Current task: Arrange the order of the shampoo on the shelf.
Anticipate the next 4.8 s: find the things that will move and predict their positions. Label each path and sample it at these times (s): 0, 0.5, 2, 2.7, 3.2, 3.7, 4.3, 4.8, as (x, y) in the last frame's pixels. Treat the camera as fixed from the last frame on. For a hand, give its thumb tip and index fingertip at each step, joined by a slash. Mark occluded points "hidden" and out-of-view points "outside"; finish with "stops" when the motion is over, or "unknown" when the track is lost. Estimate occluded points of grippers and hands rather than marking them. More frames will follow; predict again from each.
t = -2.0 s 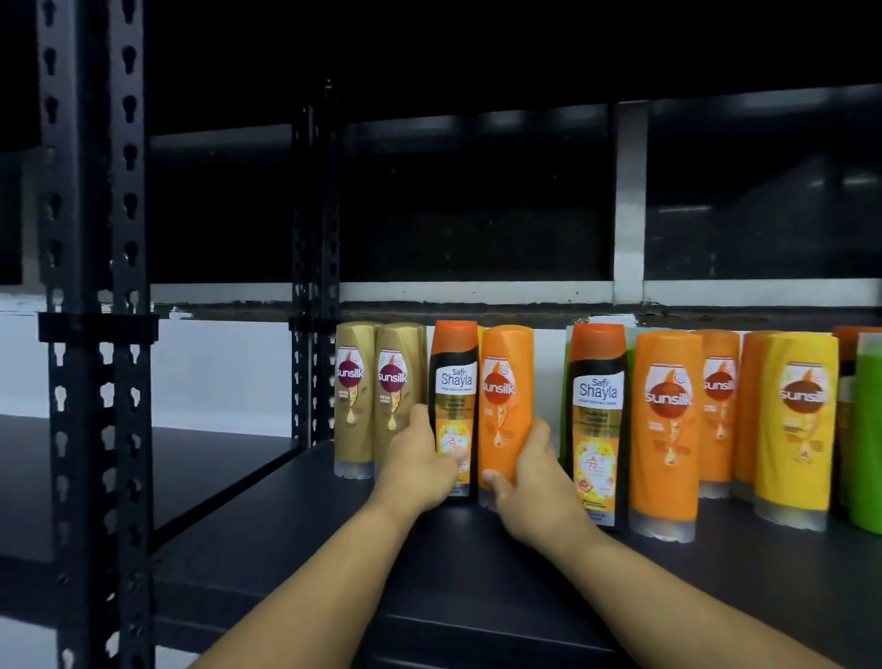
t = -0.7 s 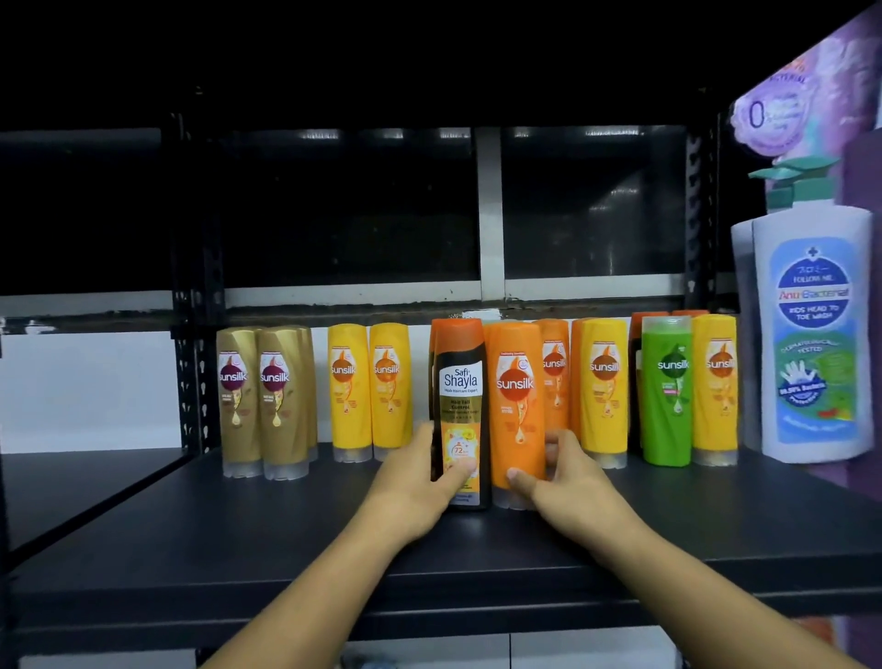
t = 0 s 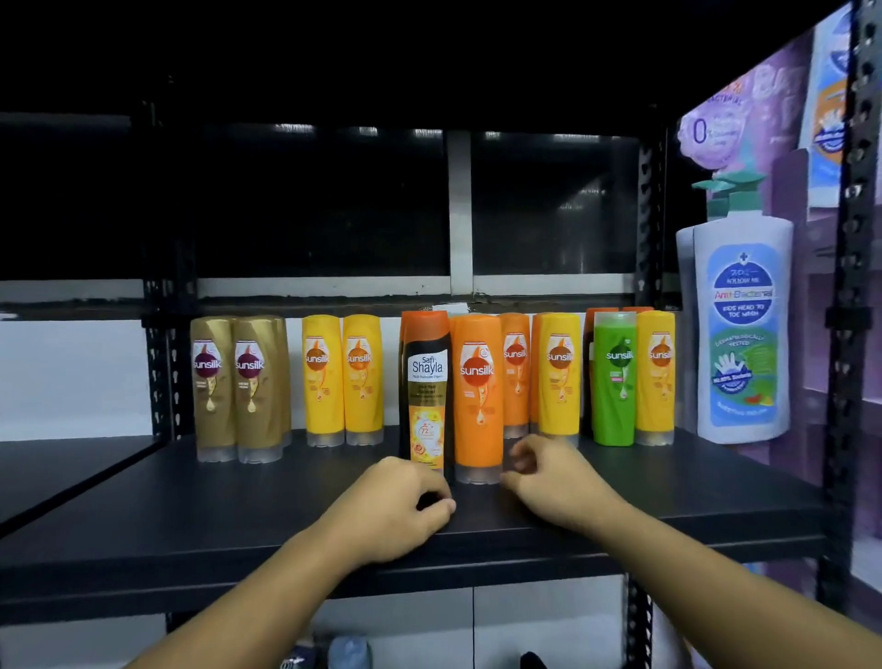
yellow Sunsilk bottle: (558, 378) (558, 378) (563, 414) (338, 405) (326, 387) (319, 386) stops
left hand: (456, 501)/(453, 504) (555, 500)/(566, 482) (517, 507)/(522, 491) (301, 482)/(302, 468) (299, 479)/(298, 461) stops
right hand: (500, 473)/(508, 456) (558, 461)/(570, 434) (552, 481)/(556, 445) (315, 460)/(340, 426) (311, 437)/(338, 411) (315, 447)/(331, 418) (311, 445)/(334, 416) (312, 443)/(336, 413)

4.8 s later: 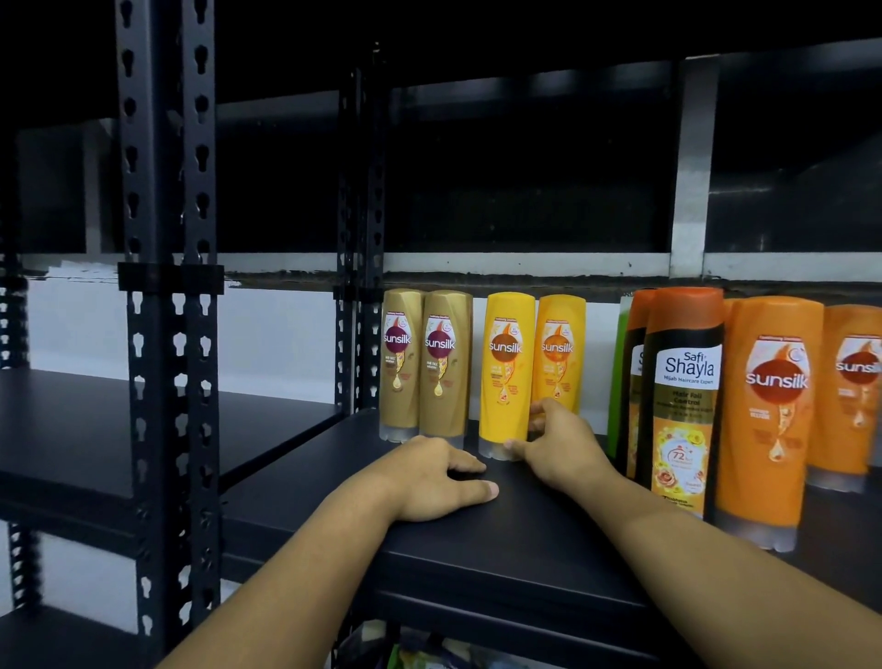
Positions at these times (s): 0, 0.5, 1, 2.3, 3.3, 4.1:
yellow Sunsilk bottle: outside outside outside outside outside (860, 463)
left hand: (496, 486)/(486, 461) (496, 486)/(486, 461) (493, 485)/(483, 467) outside outside (725, 590)/(716, 552)
right hand: (504, 442)/(527, 409) (504, 437)/(525, 405) (519, 447)/(524, 429) outside outside (819, 581)/(812, 504)

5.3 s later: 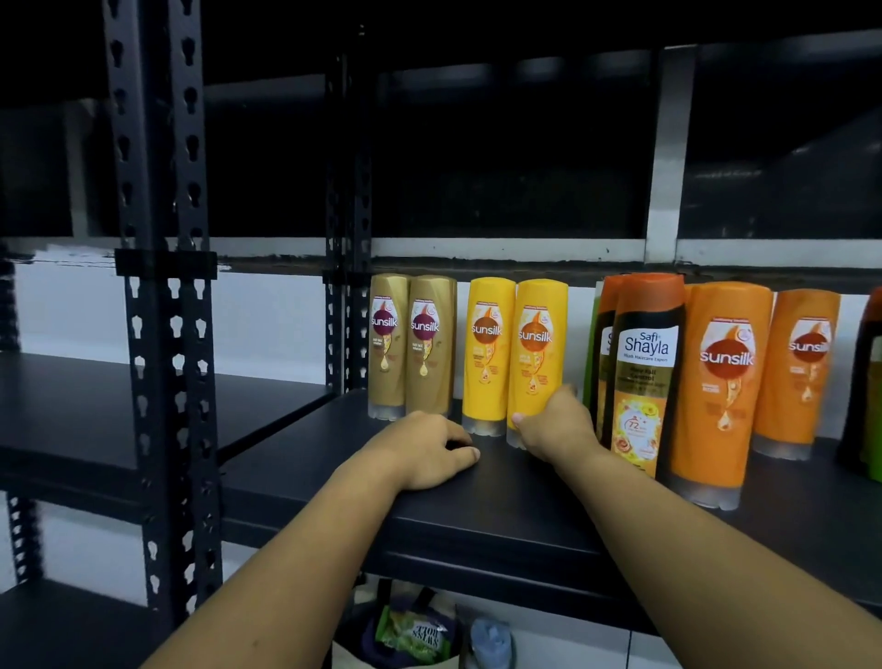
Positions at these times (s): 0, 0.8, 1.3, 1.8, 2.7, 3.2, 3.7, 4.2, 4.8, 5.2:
black Safi Shayla bottle with orange cap: (645, 379) (645, 379) (645, 379) (645, 379) (646, 386) (647, 386) (654, 388) (659, 396) (760, 408) (866, 411)
orange Sunsilk bottle: (721, 393) (721, 393) (721, 393) (721, 393) (754, 402) (755, 400) (738, 402) (740, 406) (862, 421) outside
left hand: (478, 449)/(472, 438) (476, 448)/(471, 438) (477, 449)/(472, 437) (478, 434)/(475, 441) (692, 402)/(611, 326) (684, 401)/(643, 334) (708, 392)/(647, 323) (701, 414)/(668, 341) (834, 433)/(757, 341) outside/(863, 349)
right hand: (513, 416)/(551, 395) (525, 423)/(547, 396) (526, 422)/(549, 398) (521, 475)/(537, 445) (717, 413)/(764, 377) (757, 374)/(730, 348) (734, 388)/(763, 324) (743, 393)/(776, 326) (864, 410)/outside outside

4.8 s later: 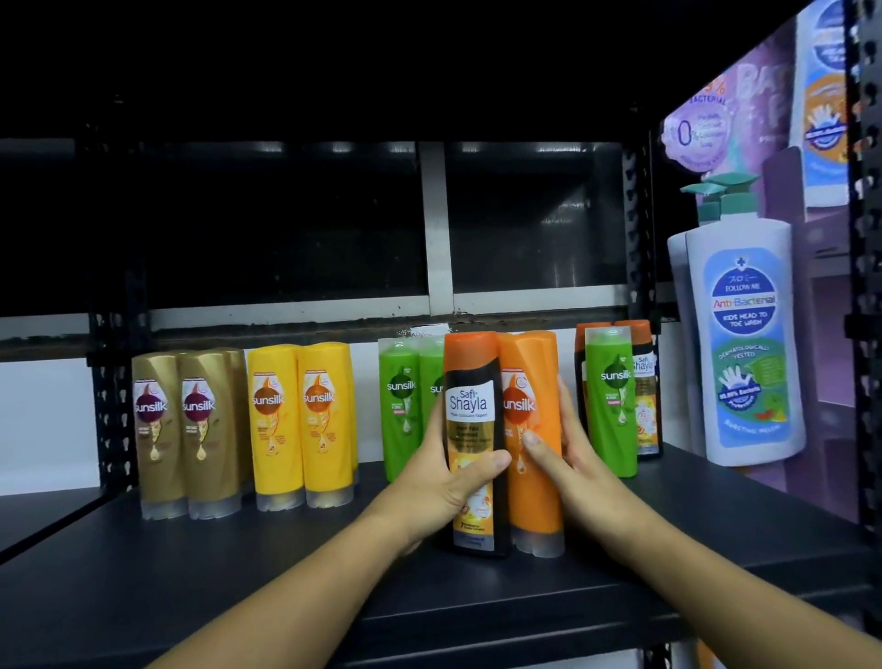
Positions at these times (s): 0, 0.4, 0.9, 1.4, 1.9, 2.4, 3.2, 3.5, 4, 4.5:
black Safi Shayla bottle with orange cap: (475, 443) (552, 429) (550, 424) stops
orange Sunsilk bottle: (532, 443) (608, 429) (603, 425) stops
green Sunsilk bottle: (611, 401) (611, 401) (611, 401) (625, 397) (679, 419) (566, 448) (399, 434) (381, 432) (376, 431) (417, 435)
green Sunsilk bottle: (433, 400) (433, 400) (433, 400) (433, 400) (433, 400) (433, 400) (433, 400) (444, 414) (422, 417) (385, 416)
left hand: (514, 457)/(474, 385) (591, 445)/(549, 380) (588, 448)/(545, 389) (578, 523)/(553, 496) (578, 522)/(550, 491) (503, 539)/(490, 500) (391, 469)/(397, 431) (380, 461)/(377, 428) (387, 466)/(375, 425) (385, 466)/(391, 435)
right hand: (525, 435)/(558, 368) (599, 419)/(630, 362) (610, 411)/(610, 377) (602, 425)/(621, 403) (664, 452)/(676, 433) (554, 489)/(560, 460) (444, 407)/(461, 396) (433, 453)/(463, 402) (427, 454)/(437, 411) (405, 457)/(435, 403)

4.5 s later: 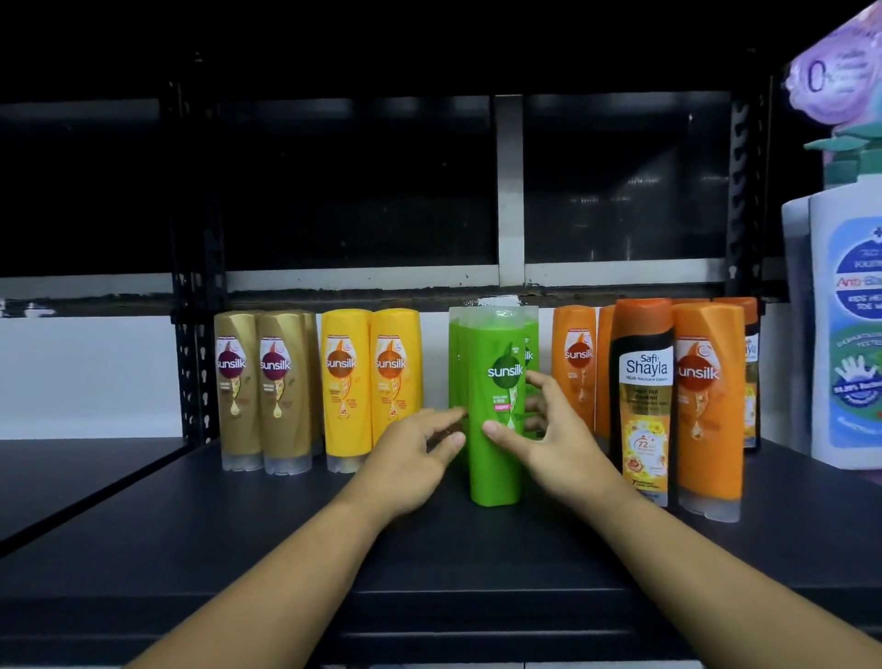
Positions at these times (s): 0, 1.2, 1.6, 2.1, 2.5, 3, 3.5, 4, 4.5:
black Safi Shayla bottle with orange cap: (644, 404) (644, 404) (644, 404) (644, 404) (644, 404) (644, 404) (644, 404) (644, 405) (707, 415)
orange Sunsilk bottle: (710, 411) (710, 411) (710, 411) (710, 411) (710, 411) (710, 411) (710, 411) (745, 408) (780, 411)
green Sunsilk bottle: (496, 407) (539, 392) (529, 391) (521, 389) stops
green Sunsilk bottle: (459, 386) (476, 390) stops
left hand: (459, 437)/(465, 406) (480, 436)/(466, 378) (490, 442)/(460, 369) (481, 438)/(457, 369) (484, 438)/(458, 369) (490, 460)/(489, 469) (613, 437)/(601, 399) (666, 444)/(640, 387) (722, 457)/(703, 411)
right hand: (483, 429)/(514, 375) (530, 440)/(568, 391) (523, 439)/(550, 389) (514, 439)/(541, 390) (514, 437)/(538, 389) (544, 450)/(534, 428) (701, 470)/(722, 452) (727, 460)/(771, 406) (770, 460)/(796, 410)

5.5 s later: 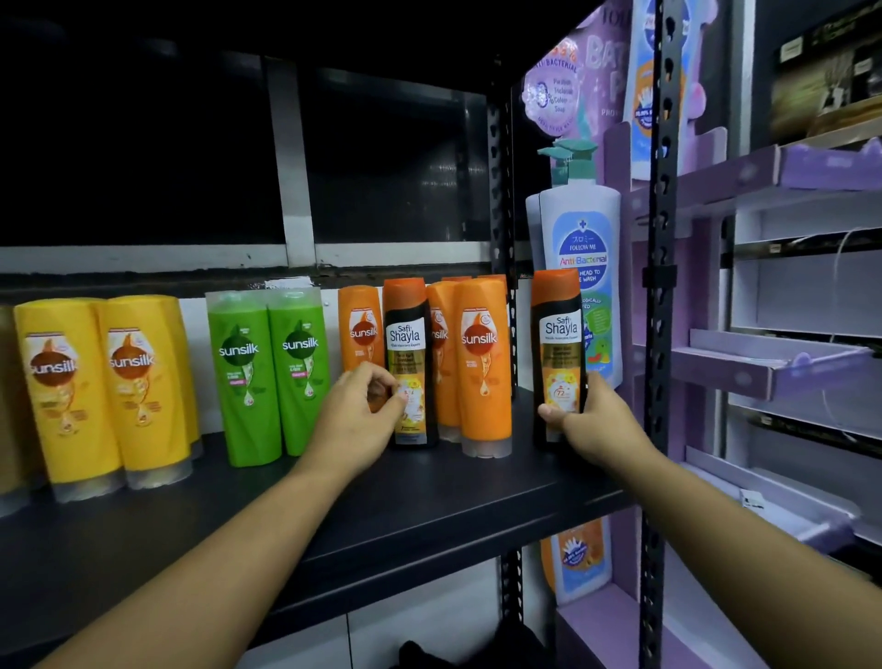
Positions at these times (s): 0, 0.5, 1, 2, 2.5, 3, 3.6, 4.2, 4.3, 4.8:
black Safi Shayla bottle with orange cap: (558, 359) (549, 354) (534, 352) stops
orange Sunsilk bottle: (484, 367) (484, 367) (484, 367) (484, 367) (477, 368) (479, 367) (473, 366) (424, 357) (423, 357) (415, 357)
black Safi Shayla bottle with orange cap: (409, 363) (410, 364) (458, 378) (572, 360) stops
orange Sunsilk bottle: (444, 361) (444, 361) (444, 361) (444, 361) (444, 361) (440, 362) (423, 364) (367, 361) stops
left hand: (404, 393)/(396, 386) (424, 419)/(395, 369) (452, 455)/(442, 431) (456, 471)/(447, 447) (431, 443)/(427, 436) (458, 415)/(428, 353) (442, 414)/(413, 366) (380, 411)/(350, 362) (378, 410)/(346, 359) (374, 403)/(330, 344)
right hand: (542, 405)/(565, 381) (537, 401)/(562, 387) (478, 471)/(497, 410) (565, 426)/(587, 401) (456, 405)/(505, 349) (462, 415)/(495, 369) (461, 418)/(493, 370) (417, 401)/(435, 363) (416, 400)/(433, 366) (414, 407)/(424, 368)

